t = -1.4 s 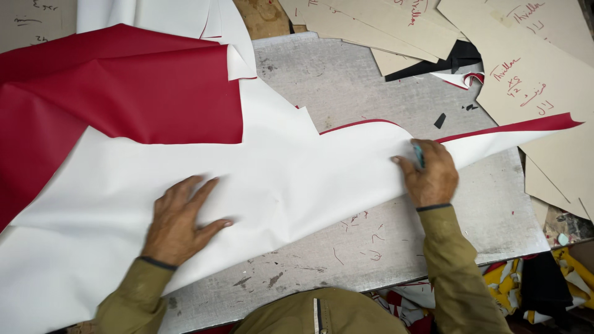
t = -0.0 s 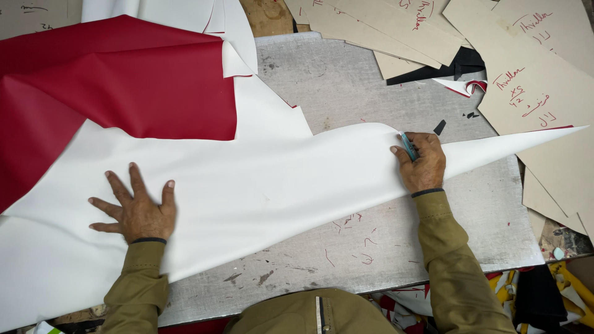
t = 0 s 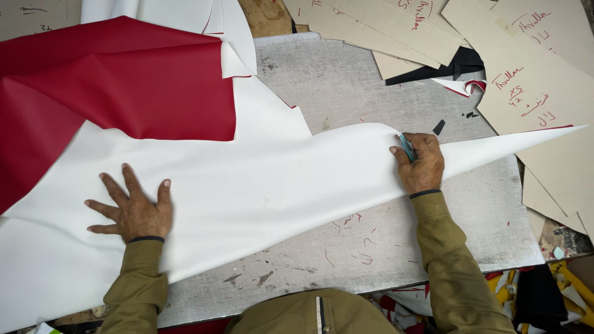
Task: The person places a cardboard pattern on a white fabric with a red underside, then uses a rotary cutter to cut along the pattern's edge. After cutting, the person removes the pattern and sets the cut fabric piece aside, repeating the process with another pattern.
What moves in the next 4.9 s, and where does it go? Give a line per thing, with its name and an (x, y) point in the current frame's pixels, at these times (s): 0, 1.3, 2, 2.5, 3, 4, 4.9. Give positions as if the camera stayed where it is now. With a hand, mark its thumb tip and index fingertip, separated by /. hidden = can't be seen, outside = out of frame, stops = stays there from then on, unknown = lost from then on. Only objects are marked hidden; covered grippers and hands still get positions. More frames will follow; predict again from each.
large white and red fabric sheet: (181, 172) (174, 171) (175, 174) (176, 171) (173, 165) (227, 157) (142, 172)
small white and red fabric offcut: hidden hidden hidden hidden (401, 166) (544, 145) outside
teal utility knife: (407, 148) (409, 159) (349, 164) (321, 143) (388, 160) (566, 203) (477, 27)
left hand: (170, 183)/(125, 166) (329, 239)/(328, 184) (327, 223)/(308, 171) (327, 232)/(307, 159) stops
right hand: (391, 147)/(401, 137) (399, 158)/(402, 148) (351, 169)/(352, 149) (318, 150)/(317, 137) (351, 233)/(351, 215) (564, 178)/(563, 187) (478, 34)/(482, 9)

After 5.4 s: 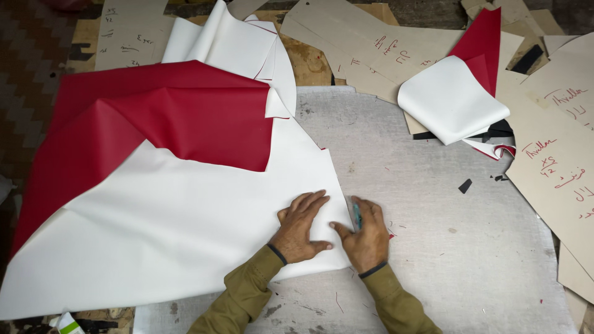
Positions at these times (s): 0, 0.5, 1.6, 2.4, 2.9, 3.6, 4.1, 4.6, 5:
large white and red fabric sheet: (172, 190) (176, 184) (177, 174) outside outside (343, 326) (411, 250) (372, 260) (364, 253)
teal utility knife: (356, 215) (356, 233) (319, 170) hidden hidden (548, 297) (556, 241) (562, 192) (495, 315)
left hand: (332, 252)/(327, 198) (116, 189)/(81, 160) (42, 274)/(30, 249) outside outside (242, 325)/outside (198, 207)/(144, 203) (302, 311)/(271, 256) (283, 275)/(284, 263)
right hand: (334, 222)/(355, 197) (332, 246)/(360, 217) (291, 170)/(285, 161) outside unknown

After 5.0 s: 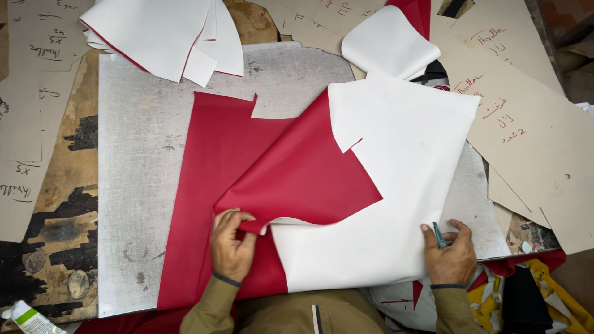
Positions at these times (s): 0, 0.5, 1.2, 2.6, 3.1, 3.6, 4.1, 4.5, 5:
large white and red fabric sheet: (320, 195) (311, 202) (315, 196) (297, 194) (288, 182) (294, 192) (323, 206) stops
teal utility knife: (439, 236) (434, 252) (383, 255) (422, 212) (427, 258) (432, 304) (469, 303) (467, 248) (465, 179)
left hand: (247, 228)/(246, 217) (272, 264)/(206, 241) (253, 281)/(214, 264) (175, 254)/(169, 251) (180, 237)/(163, 233) (176, 258)/(166, 252) (182, 263)/(174, 254) (165, 265)/(161, 265) (194, 190)/(183, 191)
right hand: (425, 227)/(454, 223) (414, 244)/(435, 245) (365, 255)/(380, 229) (393, 205)/(415, 199) (389, 276)/(414, 273) (410, 274)/(414, 272) (462, 285)/(454, 286) (443, 238)/(470, 229) (458, 170)/(467, 173)

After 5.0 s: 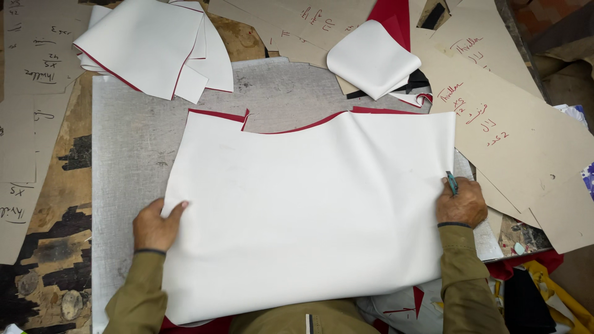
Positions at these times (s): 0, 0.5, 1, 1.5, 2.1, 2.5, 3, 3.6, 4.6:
large white and red fabric sheet: (311, 213) (316, 211) (419, 211) (376, 221) (303, 214) (293, 220) (299, 222) (298, 220) (307, 215)
teal utility knife: (452, 184) (460, 158) hidden hidden (453, 137) (437, 185) (448, 196) (444, 199) (443, 199)
left hand: (187, 204)/(175, 206) (207, 162)/(177, 157) (272, 161)/(272, 155) (187, 241)/(187, 238) (146, 202)/(142, 198) (166, 199)/(152, 204) (174, 208)/(143, 201) (157, 304)/(160, 308) (158, 304)/(155, 313)
right hand: (444, 175)/(453, 178) (444, 147)/(459, 152) outside outside (436, 117)/(446, 123) (419, 172)/(438, 178) (432, 189)/(442, 193) (432, 194)/(443, 190) (435, 193)/(443, 199)

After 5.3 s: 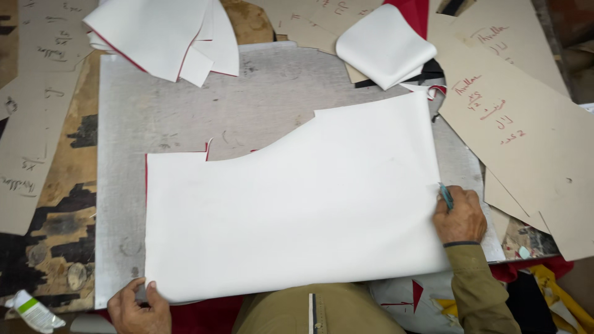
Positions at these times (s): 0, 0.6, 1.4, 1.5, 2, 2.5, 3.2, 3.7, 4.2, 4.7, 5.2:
small white and red fabric offcut: (387, 43) (387, 43) (387, 43) (387, 43) (387, 43) (395, 24) outside (446, 38) stops
teal utility knife: (446, 197) (461, 144) stops
tapered cardboard pattern with yellow printed back: hidden hidden hidden hidden hidden hidden hidden hidden hidden outside (311, 176)
long beige cardboard pattern with red writing: (325, 9) (325, 9) (325, 9) (325, 9) (325, 9) (325, 9) (325, 9) (325, 9) outside outside outside
left hand: (153, 283)/(147, 280) (182, 252)/(163, 243) (177, 246)/(159, 236) (170, 245)/(157, 236) (208, 226)/(181, 207) (218, 230)/(182, 206) (224, 220)/(192, 187) (222, 216)/(189, 182) (221, 222)/(185, 191) (222, 223)/(186, 198) (215, 234)/(182, 214)
right hand: (442, 198)/(447, 191) (366, 124)/(365, 101) (347, 112)/(340, 86) (349, 119)/(354, 92) (386, 147)/(427, 126) (382, 82)/(384, 49) outside (370, 57)/(374, 10) (337, 34)/(329, 12) outside (295, 217)/(279, 212)

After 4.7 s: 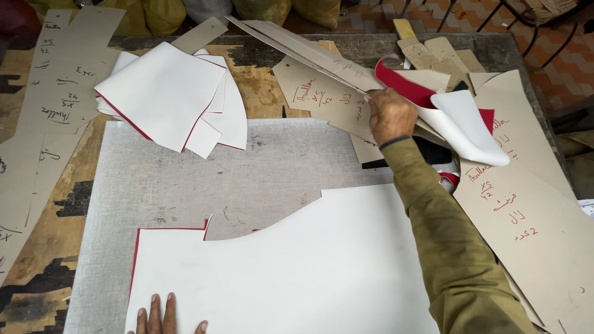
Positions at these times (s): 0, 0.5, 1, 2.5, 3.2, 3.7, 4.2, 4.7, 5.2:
large white and red fabric sheet: (297, 274) (297, 274) (297, 274) (297, 274) (297, 274) (297, 274) (287, 305) (291, 309) (286, 307)
tapered cardboard pattern with yellow printed back: (311, 63) (326, 307) (307, 300) (323, 276) (334, 263) (330, 266) stops
long beige cardboard pattern with red writing: (325, 58) (354, 98) stops
left hand: (212, 308)/(176, 277) (203, 319)/(169, 293) (200, 333)/(162, 304) (191, 317)/(192, 290) (245, 307)/(244, 251) (261, 284)/(256, 233) (326, 228)/(311, 197) (320, 220)/(331, 206) (354, 239)/(338, 208)
right hand: (364, 98)/(360, 94) outside (333, 252)/(317, 238) (437, 248)/(414, 226) (410, 229)/(416, 202) (407, 231)/(416, 207) (407, 231)/(417, 208) (408, 232)/(418, 210) (408, 229)/(421, 203)

